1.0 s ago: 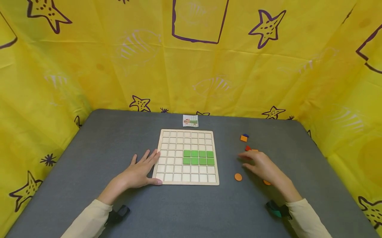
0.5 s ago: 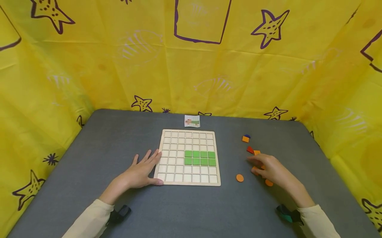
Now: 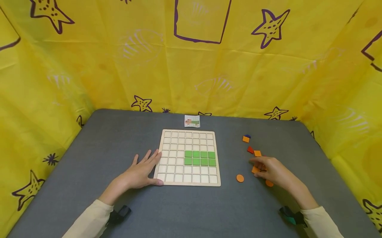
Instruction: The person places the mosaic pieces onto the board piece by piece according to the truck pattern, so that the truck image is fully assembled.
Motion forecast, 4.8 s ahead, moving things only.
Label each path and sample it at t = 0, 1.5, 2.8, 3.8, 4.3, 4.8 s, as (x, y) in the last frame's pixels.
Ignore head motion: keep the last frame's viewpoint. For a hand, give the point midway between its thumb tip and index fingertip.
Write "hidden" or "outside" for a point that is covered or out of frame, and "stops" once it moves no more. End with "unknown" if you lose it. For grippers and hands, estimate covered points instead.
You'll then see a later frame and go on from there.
orange square tile: (255, 170) (239, 157) (217, 152) (202, 152) (192, 152) (184, 154)
right hand: (251, 170) (236, 157) (212, 153) (197, 153) (187, 153) (179, 154)

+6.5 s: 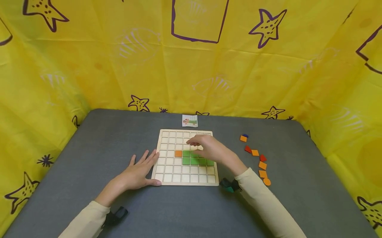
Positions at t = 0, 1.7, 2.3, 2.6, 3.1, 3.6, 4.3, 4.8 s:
orange square tile: (255, 153) (255, 153) (255, 153) (255, 153) (255, 152) (255, 150) (245, 147) (240, 146)
right hand: (188, 150) (234, 148) (244, 150) (249, 151) (253, 151) (252, 149) (242, 147) (236, 146)

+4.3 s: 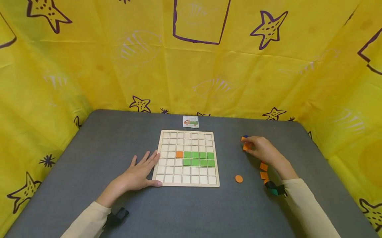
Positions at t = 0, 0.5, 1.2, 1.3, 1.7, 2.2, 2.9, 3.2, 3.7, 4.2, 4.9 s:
orange square tile: (246, 148) (241, 147) (228, 146) (226, 146) (217, 145) (206, 145) (197, 146) (192, 147) (183, 147) (180, 148) (180, 148)
right hand: (243, 148) (237, 147) (224, 147) (222, 146) (213, 145) (202, 146) (192, 147) (187, 147) (176, 147) (174, 147) (180, 146)

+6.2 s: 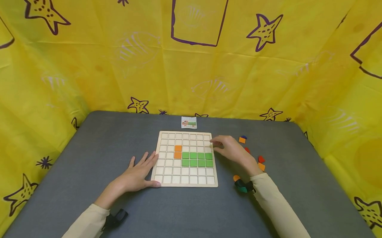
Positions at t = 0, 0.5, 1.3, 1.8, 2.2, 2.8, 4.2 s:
red quarter-circle tile: (248, 150) hidden hidden hidden (245, 150) (243, 149) (225, 144)
right hand: (210, 147) (222, 148) (239, 146) (242, 148) (240, 149) (240, 150) (222, 144)

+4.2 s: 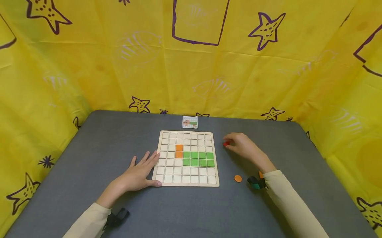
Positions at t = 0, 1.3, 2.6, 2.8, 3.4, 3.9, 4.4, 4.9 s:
red quarter-circle tile: (226, 144) (204, 145) (181, 147) (178, 147) (173, 148) stops
right hand: (223, 144) (200, 147) (175, 149) (173, 148) (167, 149) (167, 150) (170, 149) (178, 149)

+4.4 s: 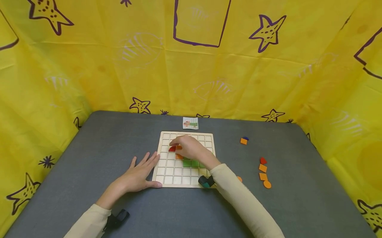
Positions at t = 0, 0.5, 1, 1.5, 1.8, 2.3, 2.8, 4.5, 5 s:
right hand: (170, 150) (178, 150) (188, 151) (199, 152) (204, 151) (212, 151) (220, 154) (259, 160) (259, 161)

